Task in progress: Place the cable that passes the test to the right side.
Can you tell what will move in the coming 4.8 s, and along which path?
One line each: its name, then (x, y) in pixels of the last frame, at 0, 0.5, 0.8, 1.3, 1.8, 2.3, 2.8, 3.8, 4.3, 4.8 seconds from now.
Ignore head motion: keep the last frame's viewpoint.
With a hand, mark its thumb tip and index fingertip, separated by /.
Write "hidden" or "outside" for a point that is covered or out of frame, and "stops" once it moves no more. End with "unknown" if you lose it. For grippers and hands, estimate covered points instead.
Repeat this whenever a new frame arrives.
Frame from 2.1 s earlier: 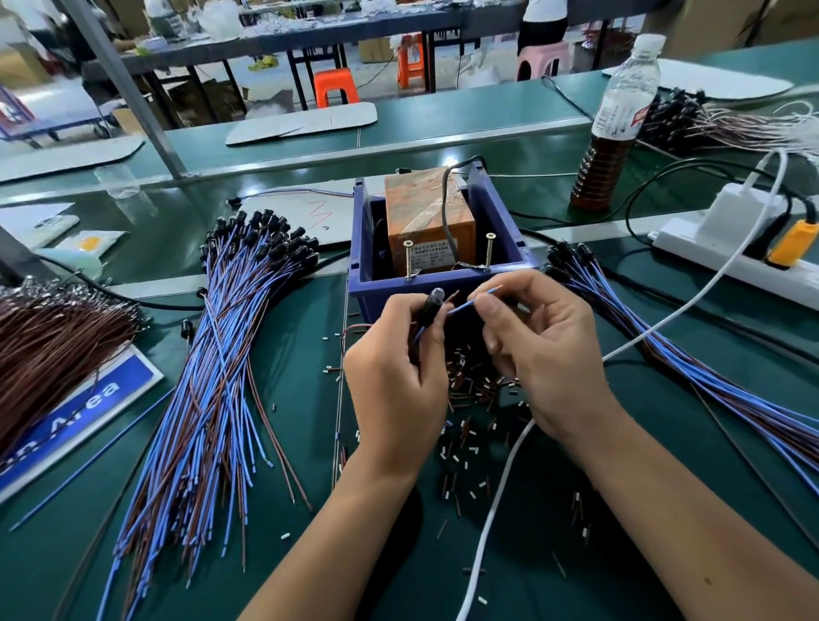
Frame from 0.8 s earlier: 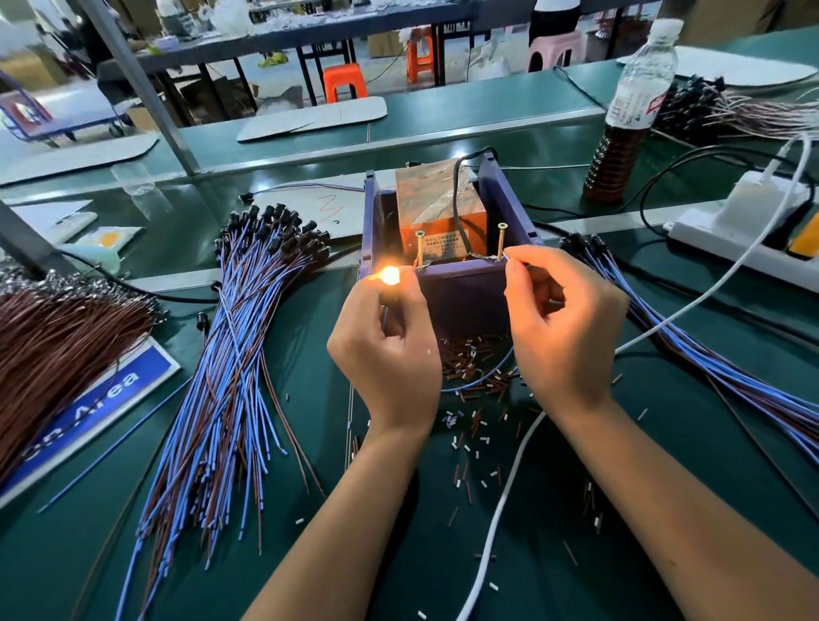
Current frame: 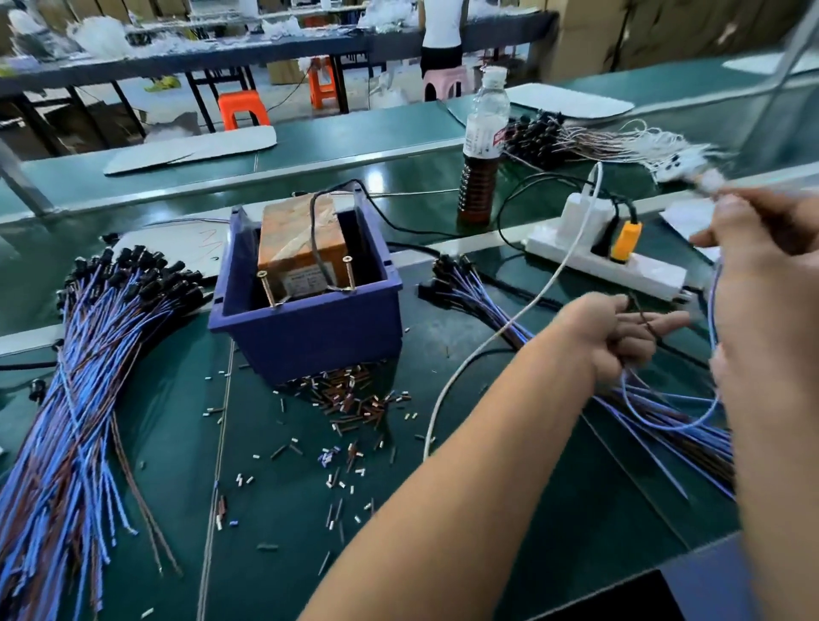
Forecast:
blue and brown cable with small bulb: (665, 425) (555, 330) (524, 316) (489, 294) (512, 326) (505, 346) hidden hidden hidden hidden
blue and brown cable with small bulb: hidden hidden hidden hidden hidden hidden hidden hidden (81, 312) (106, 354)
right hand: (747, 187)/(720, 202) (571, 228)/(631, 173) (606, 194)/(776, 146) (476, 294)/(488, 278) (548, 330)/(555, 338) (493, 311)/(505, 297) (538, 252)/(527, 238) (107, 441)/(116, 435) (92, 309)/(99, 319) (268, 339)/(276, 349)

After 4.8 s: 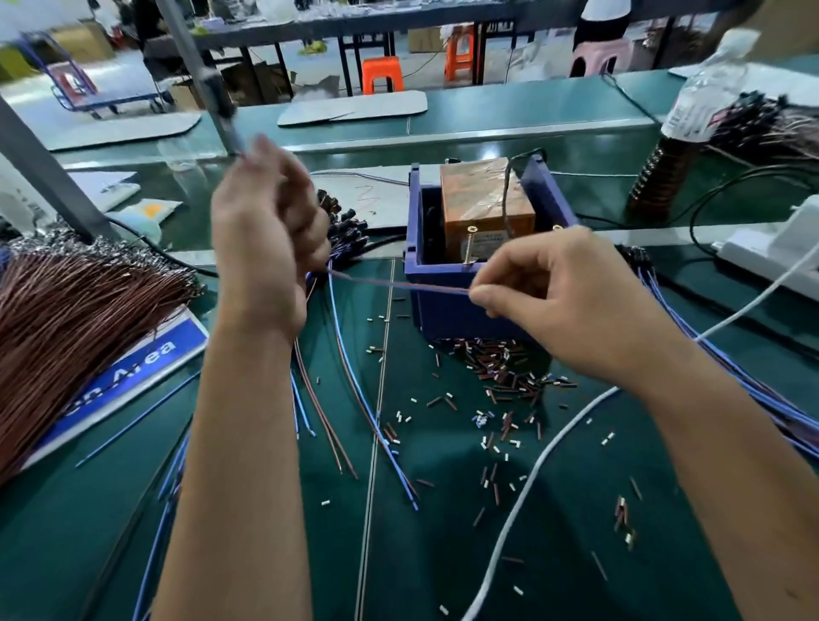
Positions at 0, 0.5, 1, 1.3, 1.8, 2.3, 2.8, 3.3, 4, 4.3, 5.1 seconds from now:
blue and brown cable with small bulb: (346, 277) (486, 324) (488, 342) (473, 333) (475, 326) (476, 331) (476, 326) (454, 299) (498, 343) (472, 363) (489, 385)
left hand: (296, 143)/(300, 197) (494, 344)/(501, 327) (501, 348)/(498, 348) (480, 335)/(476, 330) (487, 327)/(489, 323) (500, 328)/(500, 324) (498, 324)/(498, 325) (477, 289)/(477, 298) (469, 282)/(478, 288) (405, 270)/(407, 270) (455, 279)/(451, 269)
right hand: (470, 294)/(476, 304) (503, 328)/(521, 340) (510, 344)/(513, 352) (529, 321)/(528, 326) (529, 317)/(528, 320) (515, 330)/(515, 332) (518, 324)/(518, 329) (578, 281)/(574, 290) (586, 270)/(581, 283) (601, 257)/(580, 254) (571, 259)/(558, 251)

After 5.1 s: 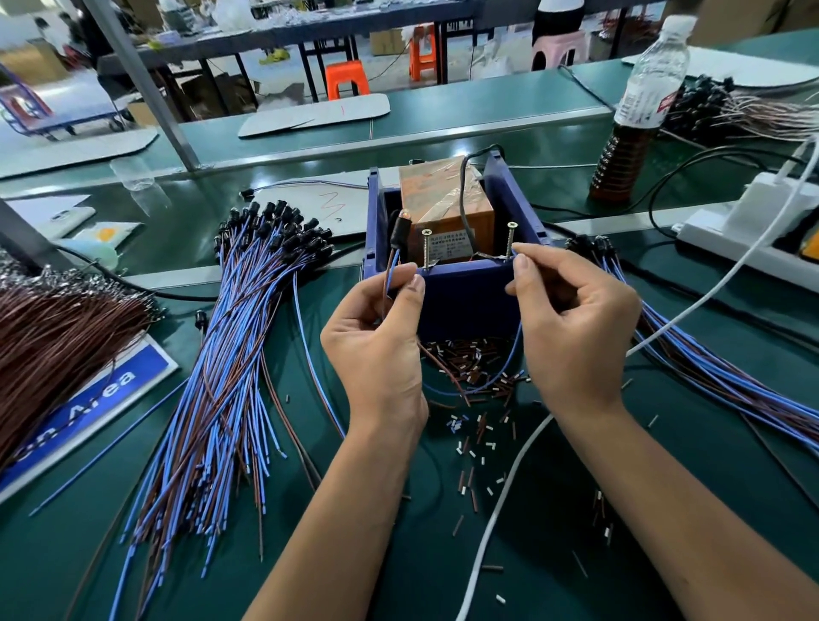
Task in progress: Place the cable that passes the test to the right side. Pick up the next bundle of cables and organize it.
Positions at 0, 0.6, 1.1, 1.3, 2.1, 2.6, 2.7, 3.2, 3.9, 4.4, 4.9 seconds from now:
blue and brown cable with small bulb: (458, 389) (457, 388) (458, 393) (457, 396) (461, 387) (457, 384) (463, 380) outside (688, 329) (678, 331) (703, 362)
left hand: (417, 284)/(411, 274) (394, 269)/(412, 275) (394, 280)/(405, 278) (391, 280)/(413, 287) (421, 268)/(423, 289) (405, 268)/(406, 290) (406, 260)/(405, 288) unknown
right hand: (529, 255)/(516, 248) (530, 256)/(517, 248) (529, 257)/(516, 249) (528, 258)/(515, 249) (525, 256)/(513, 250) (528, 256)/(516, 250) (537, 255)/(523, 248) outside (698, 272)/(713, 244) (734, 319)/(753, 347) (754, 400)/(792, 418)

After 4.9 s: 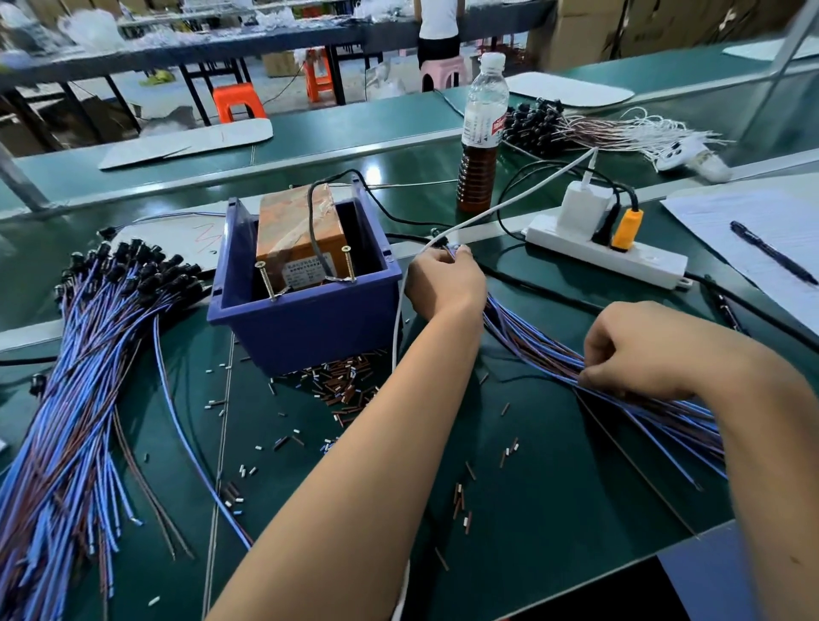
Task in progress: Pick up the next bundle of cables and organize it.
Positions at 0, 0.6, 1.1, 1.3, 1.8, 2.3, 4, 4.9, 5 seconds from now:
blue and brown cable with small bulb: (544, 348) (524, 343) hidden hidden hidden hidden hidden hidden hidden
blue and brown cable with small bulb: hidden hidden hidden hidden hidden hidden (234, 349) (316, 349) (316, 347)
left hand: (457, 245)/(465, 264) (488, 305)/(489, 307) (489, 313)/(494, 323) (478, 332)/(476, 345) (145, 352)/(163, 349) (102, 320)/(93, 318) (139, 233)/(144, 284) (332, 329)/(325, 359) (330, 327)/(324, 358)
right hand: (583, 375)/(606, 386) (501, 322)/(528, 321) (506, 331)/(518, 330) (487, 292)/(495, 298) (202, 429)/(213, 421) (161, 411)/(172, 400) (350, 328)/(355, 336) (358, 330)/(358, 333) (357, 330)/(355, 334)

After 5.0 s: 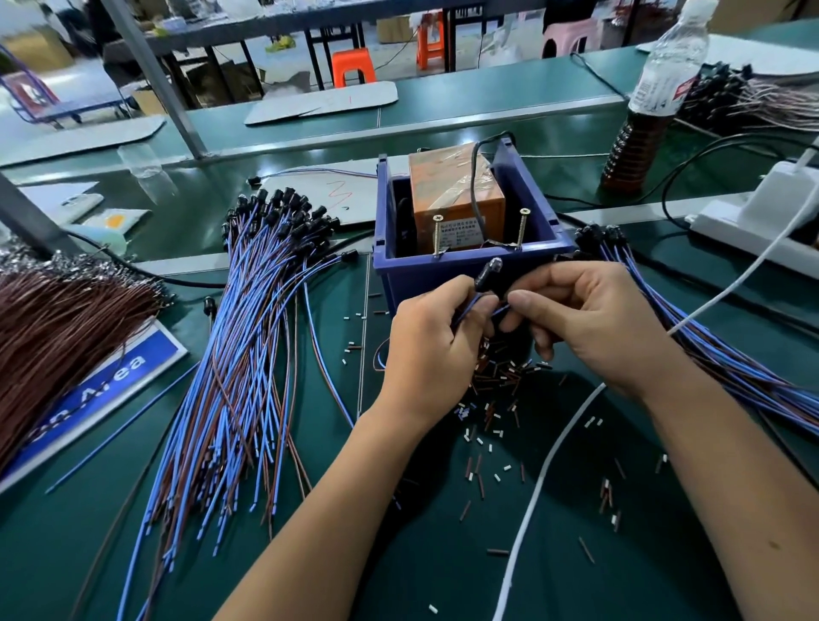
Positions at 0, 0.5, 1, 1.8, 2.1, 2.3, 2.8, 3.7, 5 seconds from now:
blue and brown cable with small bulb: (466, 310) (470, 310) (464, 307) (451, 302) (433, 291) (449, 299) (471, 372) (483, 380) (720, 343)
left hand: (485, 292)/(470, 323) (487, 294)/(469, 323) (477, 294)/(465, 320) (465, 278)/(467, 297) (444, 264)/(449, 286) (456, 274)/(462, 291) (415, 257)/(420, 261) (420, 254)/(428, 259) (670, 251)/(694, 243)
right hand: (514, 299)/(507, 304) (503, 300)/(505, 310) (518, 285)/(515, 303) (502, 286)/(505, 298) (521, 269)/(517, 285) (488, 287)/(474, 279) (550, 246)/(541, 253) (542, 235)/(528, 243) outside

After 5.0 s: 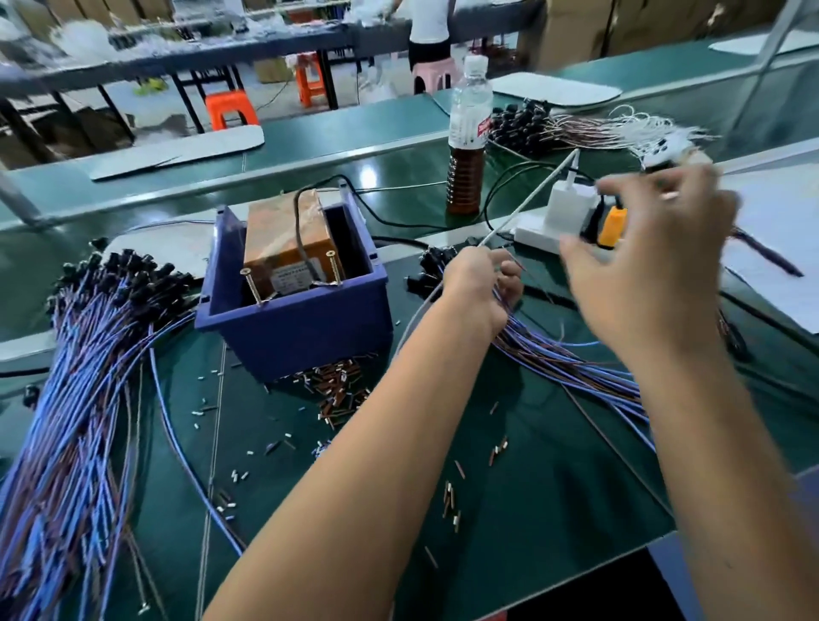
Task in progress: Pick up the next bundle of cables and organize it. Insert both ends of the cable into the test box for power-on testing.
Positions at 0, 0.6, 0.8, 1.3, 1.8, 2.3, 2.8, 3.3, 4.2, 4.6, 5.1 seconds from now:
blue and brown cable with small bulb: (537, 335) (502, 276) (516, 321) hidden hidden hidden hidden hidden hidden hidden hidden
blue and brown cable with small bulb: hidden hidden hidden hidden hidden hidden (65, 352) (119, 328) (330, 369) (295, 357) (305, 361)
left hand: (489, 264)/(501, 256) (447, 245)/(478, 247) (452, 251)/(472, 270) (479, 275)/(477, 297) (193, 352)/(214, 385) (148, 370)/(142, 363) (86, 343)/(107, 347) outside (315, 351)/(328, 322) (306, 351)/(299, 374) (317, 353)/(319, 360)
right hand: (562, 234)/(597, 196) (551, 283)/(561, 315) (548, 329)/(571, 357) (495, 315)/(526, 321) (220, 432)/(248, 430) (188, 449)/(193, 447) (186, 438)/(203, 437) (161, 358)/(158, 402) (339, 365)/(341, 383) (346, 340)/(356, 342) (350, 329)/(349, 333)

